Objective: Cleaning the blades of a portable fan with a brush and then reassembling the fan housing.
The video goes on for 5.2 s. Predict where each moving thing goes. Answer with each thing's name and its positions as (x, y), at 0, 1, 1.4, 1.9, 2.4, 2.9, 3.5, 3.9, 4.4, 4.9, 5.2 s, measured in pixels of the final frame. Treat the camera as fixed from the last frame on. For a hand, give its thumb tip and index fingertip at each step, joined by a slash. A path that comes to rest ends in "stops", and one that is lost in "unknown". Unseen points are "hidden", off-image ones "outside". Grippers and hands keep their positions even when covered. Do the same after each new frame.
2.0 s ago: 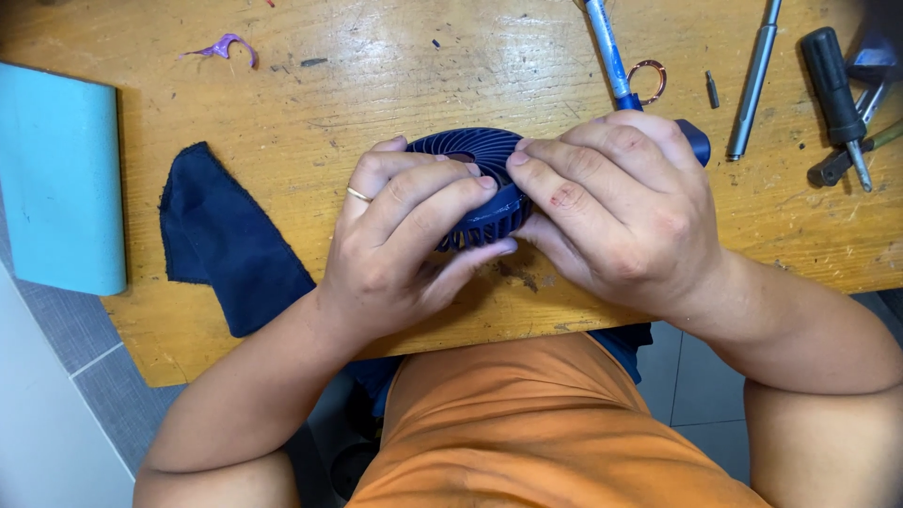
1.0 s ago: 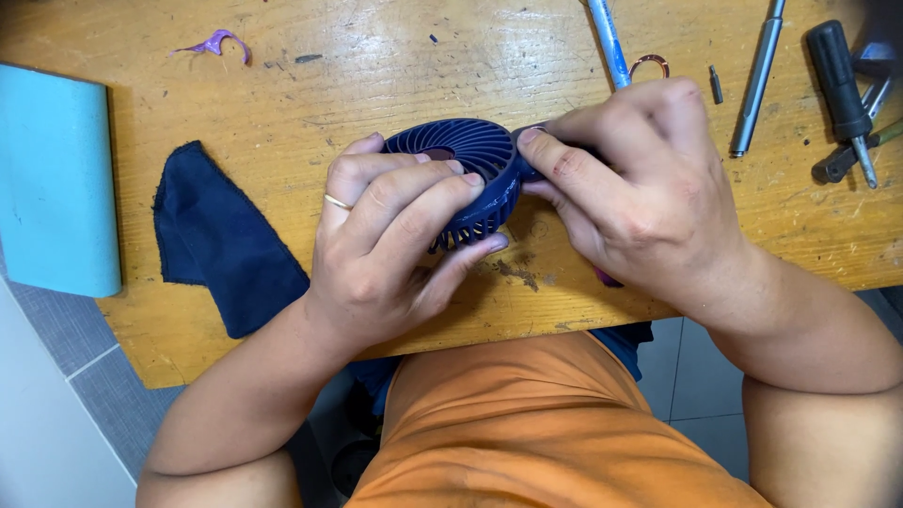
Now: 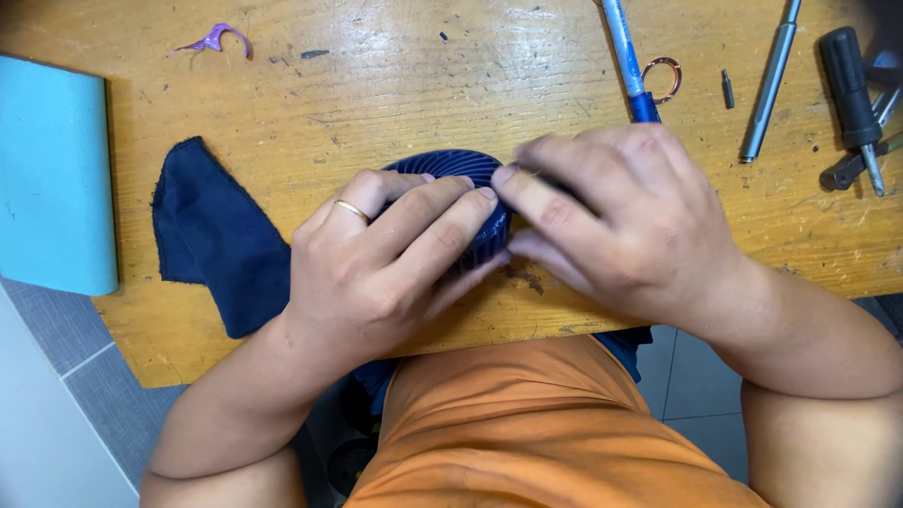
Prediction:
navy blue portable fan: (491, 205) (488, 217) (495, 215) (525, 151) (527, 204) (483, 140) (495, 148) (508, 161) (500, 174) (510, 165) (507, 182)
left hand: (508, 235)/(484, 196) (493, 249)/(487, 219) (521, 270)/(499, 197) (464, 256)/(358, 78) (500, 281)/(431, 82) (451, 187)/(354, 71) (491, 227)/(424, 113) (519, 244)/(443, 138) (507, 229)/(483, 173) (485, 256)/(467, 116) (494, 273)/(456, 150)
right hand: (498, 237)/(504, 175) (488, 233)/(504, 196) (494, 241)/(512, 192) (592, 208)/(594, 142) (565, 161)/(578, 227) (539, 179)/(565, 116) (521, 174)/(555, 108) (523, 164)/(539, 136) (511, 183)/(526, 150) (538, 184)/(522, 127) (518, 202)/(521, 143)

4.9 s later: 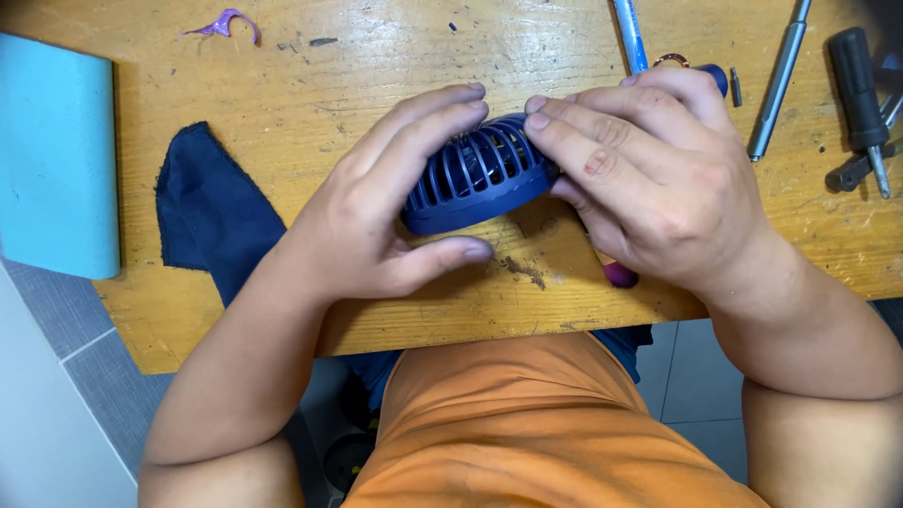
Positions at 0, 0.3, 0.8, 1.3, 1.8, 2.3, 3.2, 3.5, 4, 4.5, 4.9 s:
navy blue portable fan: (519, 158) (515, 176) (514, 218) (468, 128) (462, 66) (395, 79) (408, 61) (444, 75) (477, 129) (477, 161) (489, 165)
copper-colored trim ring: (672, 65) (672, 65) (672, 65) (672, 65) (672, 65) (672, 65) (667, 80) (666, 84) (676, 72) (517, 121) (489, 122)
small gray rectangular block: hidden hidden hidden hidden hidden (503, 152) (561, 128) stops
left hand: (491, 249)/(478, 108) (499, 267)/(466, 142) (467, 342)/(444, 165) (241, 74)/(357, 21) (373, 121)/(448, 103) (463, 186)/(474, 97) (461, 156)/(418, 131) (458, 167)/(425, 125) (479, 215)/(440, 206) (458, 184)/(409, 230) (458, 174)/(430, 95)
right hand: (547, 178)/(532, 121) (526, 196)/(531, 137) (563, 241)/(557, 142) (566, 185)/(591, 97) (578, 143)/(594, 52) (516, 260)/(511, 179) (622, 82)/(615, 56) (669, 99)/(660, 43) (686, 68)/(700, 57) (541, 113)/(533, 103) (523, 124)/(507, 102)

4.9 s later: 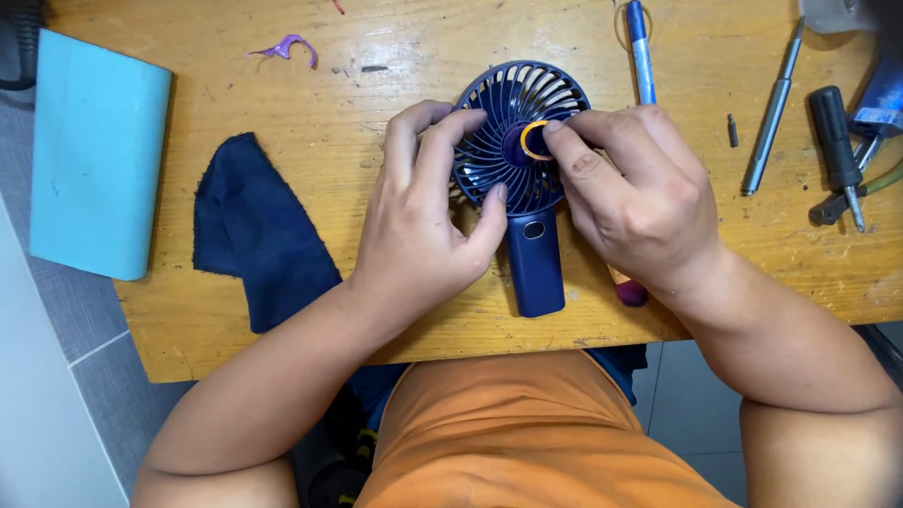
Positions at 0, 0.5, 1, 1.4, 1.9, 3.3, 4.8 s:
navy blue portable fan: (528, 181) (531, 177) (529, 174) (528, 175) (530, 181) outside outside
copper-colored trim ring: (539, 140) (532, 137) (524, 141) (522, 137) (521, 133) hidden hidden
left hand: (497, 188)/(479, 116) (499, 189)/(520, 139) (501, 186)/(510, 134) (502, 186)/(504, 119) (500, 181)/(512, 134) (511, 189)/(531, 158) (515, 192)/(529, 159)
right hand: (561, 145)/(548, 125) (563, 158)/(540, 119) (530, 159)/(532, 136) (513, 216)/(516, 155) (547, 194)/(568, 152) outside outside

